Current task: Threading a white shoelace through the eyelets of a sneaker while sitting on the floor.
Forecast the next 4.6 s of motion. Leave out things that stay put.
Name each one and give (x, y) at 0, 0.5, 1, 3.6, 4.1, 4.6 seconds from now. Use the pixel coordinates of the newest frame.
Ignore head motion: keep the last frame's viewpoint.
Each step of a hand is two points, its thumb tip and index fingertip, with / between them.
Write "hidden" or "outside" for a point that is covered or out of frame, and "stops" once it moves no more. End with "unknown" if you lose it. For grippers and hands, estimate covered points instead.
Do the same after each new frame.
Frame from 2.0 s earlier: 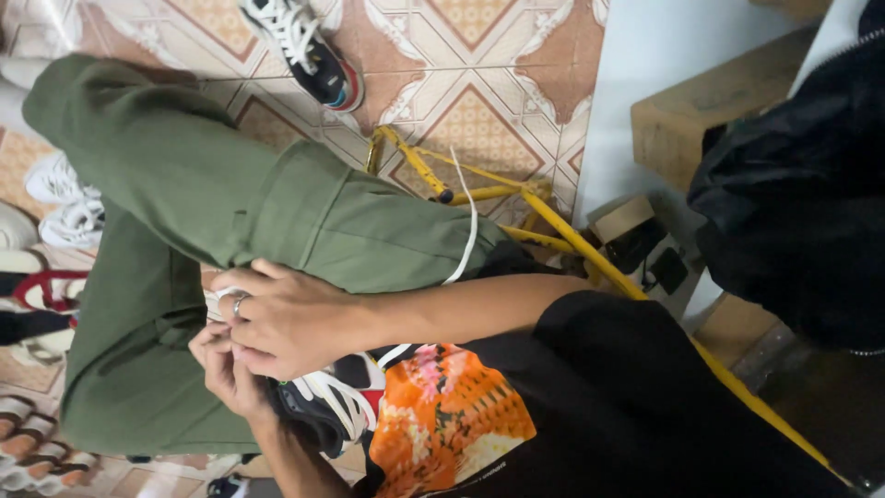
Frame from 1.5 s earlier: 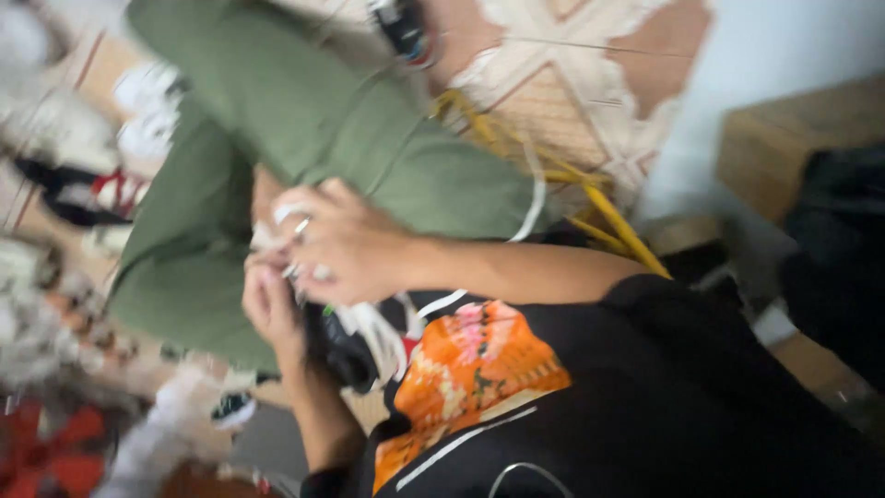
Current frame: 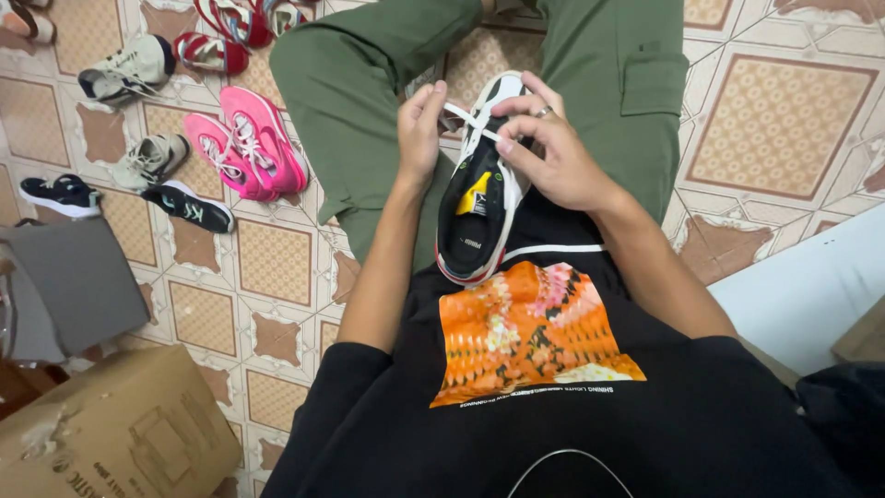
black, white and red sneaker: (484, 183) (490, 181) (483, 177) (448, 203) (408, 235) (379, 252)
white shoelace: (477, 125) (496, 130) (490, 126) (465, 149) (409, 185) (375, 217)
left hand: (438, 89)/(450, 110) (454, 92)/(461, 117) (477, 100)/(461, 108) (228, 169)/(247, 210) (20, 113)/(106, 173) outside
right hand: (501, 149)/(502, 154) (527, 196)/(523, 197) (520, 161)/(517, 174) outside outside outside

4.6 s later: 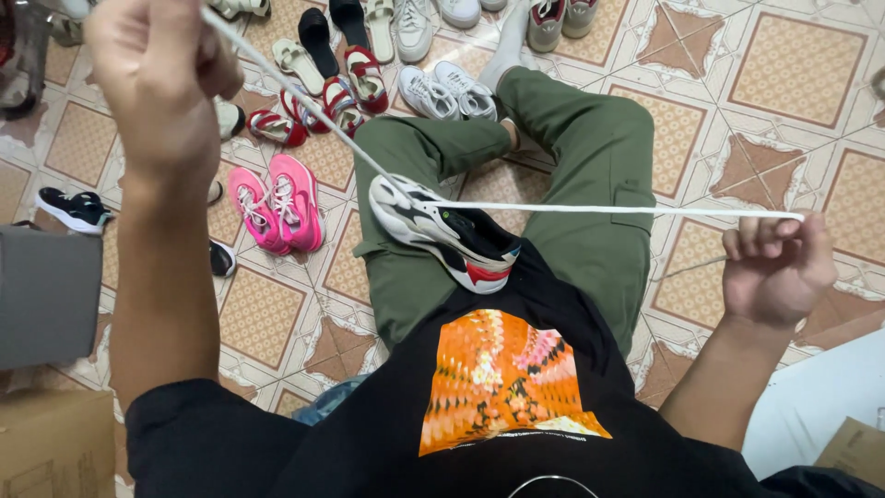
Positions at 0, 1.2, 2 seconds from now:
black, white and red sneaker: (442, 232) (495, 219) (501, 190)
white shoelace: (449, 205) (511, 185) (518, 156)
left hand: outside/(211, 26) (463, 49)/(435, 99) (447, 82)/(430, 128)
right hand: (819, 215)/(792, 234) (736, 216)/(720, 236) (765, 220)/(748, 241)

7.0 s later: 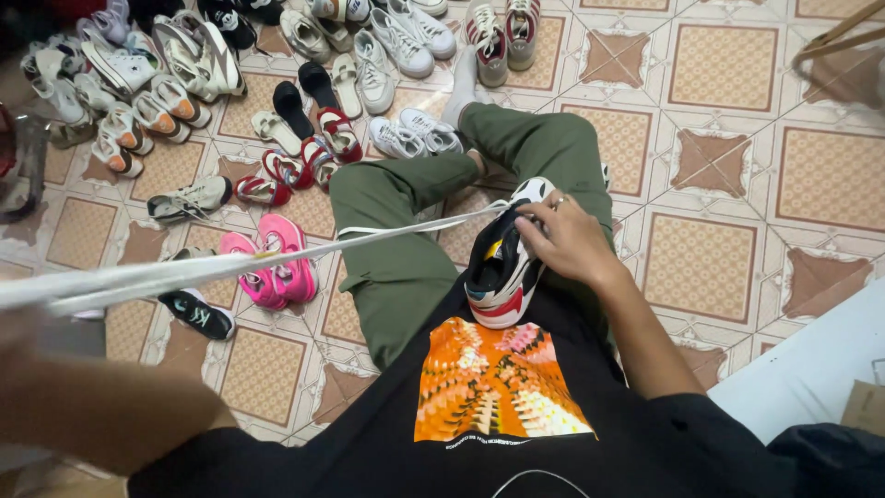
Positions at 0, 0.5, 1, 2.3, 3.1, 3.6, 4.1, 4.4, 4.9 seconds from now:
black, white and red sneaker: (507, 255) (514, 252) (512, 245) (514, 244) (520, 245) (523, 241) stops
white shoelace: hidden hidden (403, 258) (464, 198) (464, 202) (469, 204) (470, 202) stops
right hand: (524, 229)/(524, 220) (525, 221)/(540, 223) (535, 220)/(547, 212) (537, 217)/(544, 214) (555, 222)/(552, 216) (560, 221)/(556, 216) (560, 222)/(555, 218) stops

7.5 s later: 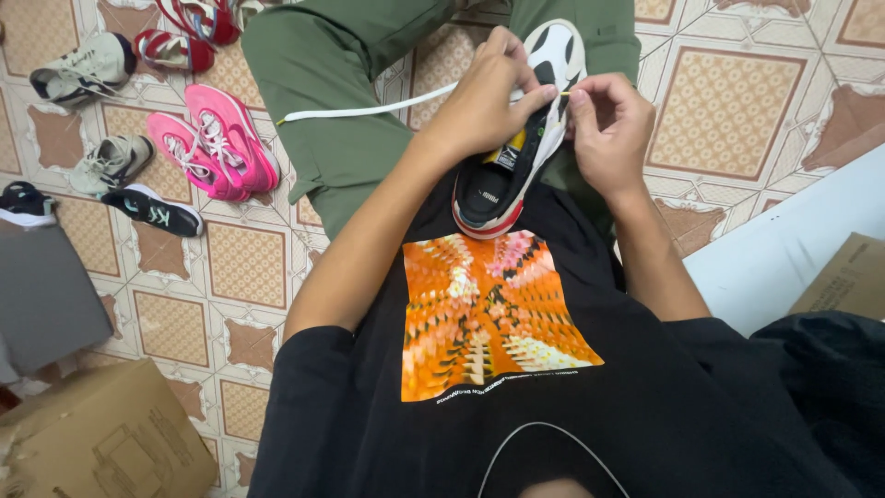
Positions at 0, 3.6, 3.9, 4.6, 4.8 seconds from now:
black, white and red sneaker: (523, 133) (501, 133) (503, 136) (485, 138) (483, 137)
white shoelace: (445, 91) hidden (555, 88) (476, 82) (473, 85)
left hand: (543, 96)/(529, 99) (481, 99)/(481, 82) (480, 100)/(486, 81) (470, 99)/(475, 81) (467, 99)/(471, 81)

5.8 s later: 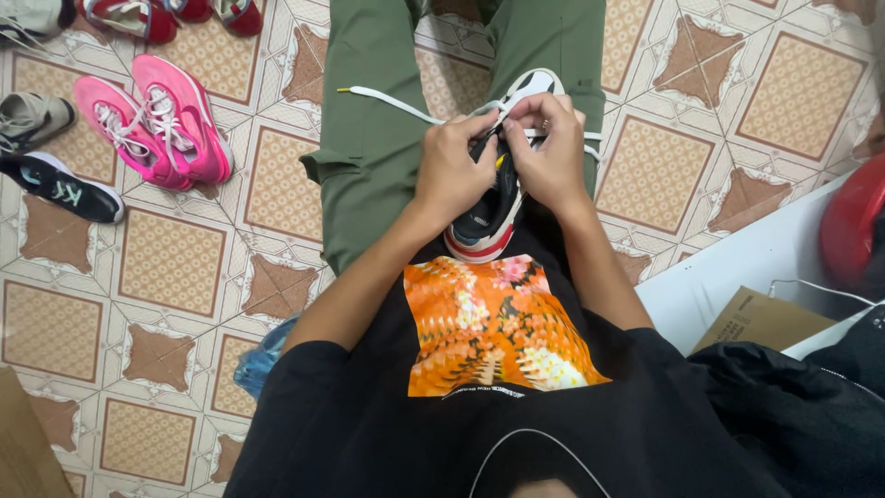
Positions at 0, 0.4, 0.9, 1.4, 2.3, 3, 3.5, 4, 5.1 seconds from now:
white shoelace: (492, 111) (500, 117) (496, 113) (487, 107) (418, 104) (480, 102) (458, 97) (481, 113) (476, 110)
left hand: (491, 141)/(499, 113) (489, 113)/(500, 113) (478, 94)/(481, 93) (372, 2)/(375, 5) (481, 128)/(492, 103) (409, 52)/(415, 43) (316, 27)/(316, 18) (446, 109)/(455, 76) (401, 92)/(404, 83)
right hand: (509, 128)/(515, 120) (513, 121)/(513, 108) (519, 126)/(509, 105) (521, 124)/(510, 106) (520, 119)/(509, 102) (521, 120)/(509, 105) (527, 120)/(517, 101) (531, 120)/(517, 104) (530, 133)/(520, 99)

